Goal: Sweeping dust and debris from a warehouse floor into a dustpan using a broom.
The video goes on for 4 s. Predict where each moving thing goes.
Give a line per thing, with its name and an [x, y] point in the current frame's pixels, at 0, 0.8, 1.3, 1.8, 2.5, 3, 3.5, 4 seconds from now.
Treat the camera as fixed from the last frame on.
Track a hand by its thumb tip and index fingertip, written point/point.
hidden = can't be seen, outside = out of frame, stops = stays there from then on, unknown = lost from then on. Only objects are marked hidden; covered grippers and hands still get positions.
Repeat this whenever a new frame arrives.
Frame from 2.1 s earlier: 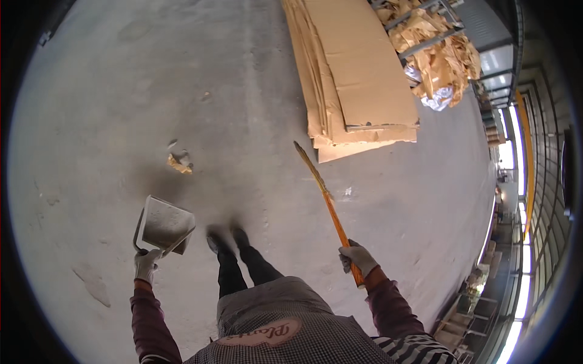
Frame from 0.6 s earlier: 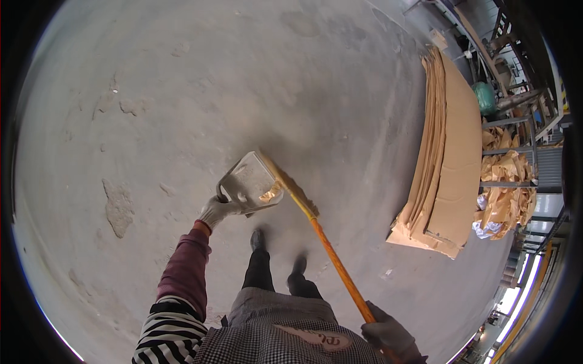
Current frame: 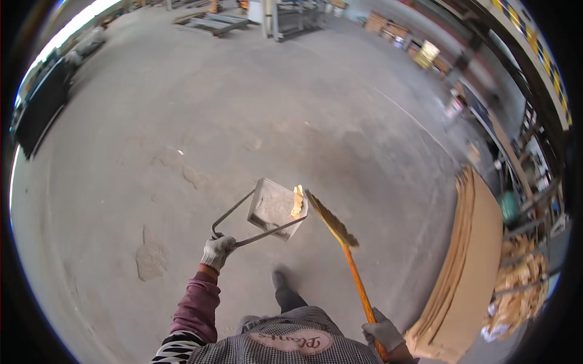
straw broom with orange handle: [346, 249] [183, 71] [185, 46] [140, 62] [176, 40] [146, 55] [142, 97] [134, 105]
metal dustpan with long handle: [277, 209] [146, 90] [115, 113] [102, 123] [156, 106] [180, 84] [202, 83] [199, 85]
torn tan cardboard scrap: [297, 201] [159, 121] [123, 121] [109, 118] [167, 101] [200, 95] [224, 94] [222, 95]
left hand: [232, 237]/[225, 238] [130, 105]/[129, 108] [93, 125]/[94, 128] [84, 130]/[85, 131] [139, 98]/[144, 97] [194, 65]/[198, 63] [221, 70]/[223, 68] [221, 57]/[223, 57]
right hand: [366, 324]/[367, 310] [229, 93]/[234, 94] [191, 50]/[192, 49] [147, 57]/[148, 57] [179, 37]/[180, 35] [170, 40]/[170, 40] [147, 66]/[146, 71] [134, 86]/[135, 90]

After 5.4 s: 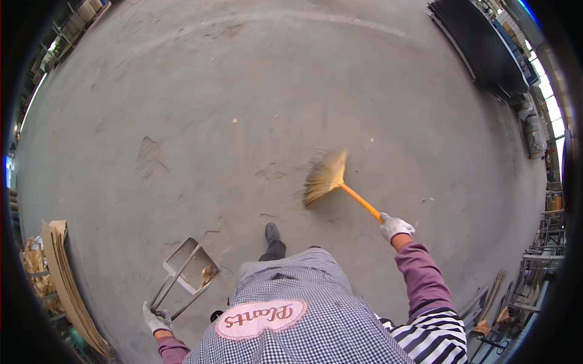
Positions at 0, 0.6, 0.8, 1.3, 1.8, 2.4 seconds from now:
straw broom with orange handle: [343, 187] [278, 194] [315, 240] [449, 361] hidden hidden
metal dustpan with long handle: [191, 267] [233, 316] [244, 342] outside outside hidden
torn tan cardboard scrap: [208, 274] [253, 322] [265, 347] outside outside hidden
left hand: [143, 301]/[151, 308] [176, 359]/[187, 362] outside outside unknown
right hand: [383, 224]/[382, 216] [345, 228]/[347, 223] [366, 264]/[367, 259] outside unknown

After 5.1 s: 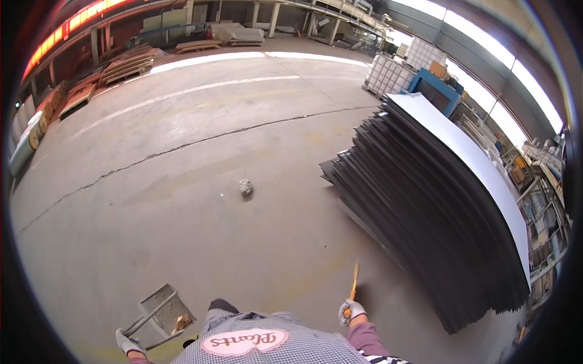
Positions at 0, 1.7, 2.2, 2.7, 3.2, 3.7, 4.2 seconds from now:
straw broom with orange handle: [353, 291] [216, 120] [176, 156] [151, 193] [134, 259] outside hidden
metal dustpan with long handle: [167, 311] [195, 92] [208, 111] [231, 144] [271, 198] [325, 288] [365, 349]
torn tan cardboard scrap: [181, 323] [189, 94] [201, 114] [221, 147] [256, 200] [302, 283] [350, 353]
left hand: [120, 327]/[125, 331] [193, 80]/[192, 81] [237, 93]/[235, 95] [250, 118]/[247, 121] [293, 174]/[289, 174] [352, 238]/[340, 239] [403, 322]/[394, 321]
right hand: [347, 299]/[349, 306] [192, 120]/[188, 121] [168, 141]/[166, 139] [150, 171]/[149, 168] [135, 222]/[133, 215] [190, 354]/[185, 350] outside

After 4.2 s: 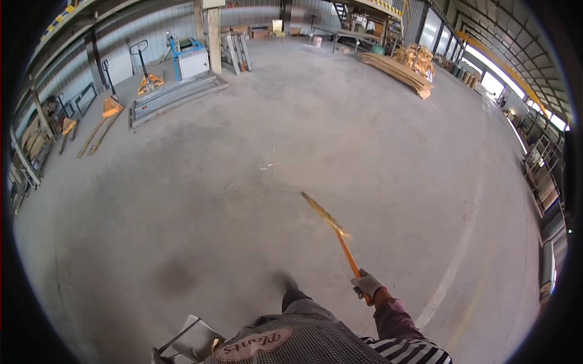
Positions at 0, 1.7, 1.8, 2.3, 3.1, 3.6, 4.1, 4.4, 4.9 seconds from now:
straw broom with orange handle: [340, 236] [175, 113] [172, 114] [128, 118] [79, 162] [43, 200] hidden hidden [32, 254]
metal dustpan with long handle: [198, 339] [121, 173] [119, 174] [92, 181] [70, 199] [54, 228] [52, 234] [44, 238] [43, 228]
torn tan cardboard scrap: [215, 344] hidden hidden hidden [73, 190] [57, 220] [52, 226] [45, 232] [42, 223]
left hand: [152, 348]/[162, 357] [96, 183]/[100, 181] [95, 184]/[98, 182] [74, 183]/[77, 182] [61, 208]/[62, 207] [51, 219]/[51, 216] [45, 227]/[46, 224] [38, 215]/[38, 212] [41, 213]/[40, 210]
right hand: [351, 281]/[353, 278] [176, 116]/[177, 114] [172, 117]/[173, 115] [127, 120]/[128, 121] [79, 159]/[80, 159] [43, 201]/[42, 199] unknown

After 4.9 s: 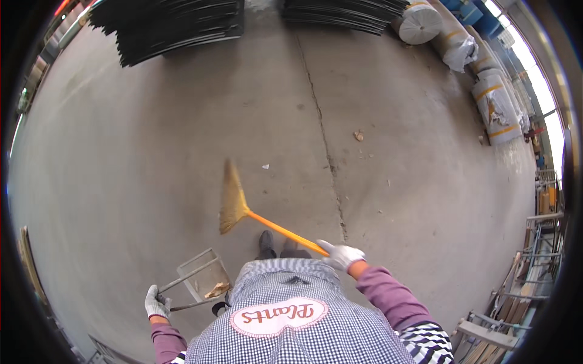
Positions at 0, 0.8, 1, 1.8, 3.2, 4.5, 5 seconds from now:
straw broom with orange handle: [251, 214] [403, 151] [430, 144] [438, 83] [450, 54] [478, 73] [485, 98]
metal dustpan with long handle: [204, 277] [251, 233] [284, 195] [354, 61] [422, 35] [461, 53] [464, 57]
torn tan cardboard scrap: [218, 289] [264, 249] [297, 212] [360, 72] [426, 41] [463, 56] [465, 58]
small white paper scrap: [266, 167] [345, 162] [387, 154] [448, 137] stops
left hand: [151, 286]/[153, 291] [185, 254]/[190, 265] [212, 211]/[215, 222] [334, 43]/[334, 45] [417, 17]/[417, 18] [462, 36]/[461, 36] [466, 40]/[465, 39]
right hand: [327, 257]/[325, 246] [437, 178]/[434, 175] [453, 170]/[452, 171] [455, 117]/[454, 119] [462, 69]/[460, 70] [482, 85]/[480, 87] [487, 104]/[485, 107]

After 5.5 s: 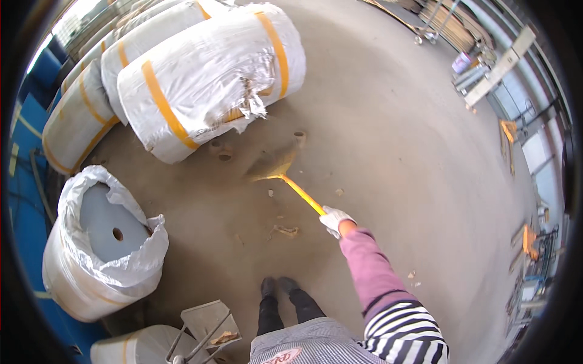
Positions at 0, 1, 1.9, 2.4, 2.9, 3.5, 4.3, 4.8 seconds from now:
straw broom with orange handle: [284, 177] [332, 251] [443, 285] [454, 307] [490, 298] [469, 308] [470, 257] [426, 322]
metal dustpan with long handle: [210, 326] [199, 312] [324, 272] hidden hidden [493, 246] [501, 247] [490, 265]
torn tan cardboard scrap: [224, 339] [208, 327] [320, 292] hidden hidden [490, 242] [500, 238] [493, 255]
left hand: [179, 357]/[180, 362] [159, 328]/[156, 329] [287, 262]/[280, 260] unknown
right hand: [324, 222]/[324, 215] [368, 293]/[366, 284] [423, 336]/[422, 330] [428, 338]/[427, 334] [474, 308]/[471, 309] [463, 302]/[459, 303] [480, 211]/[471, 217] [440, 282]/[430, 285]

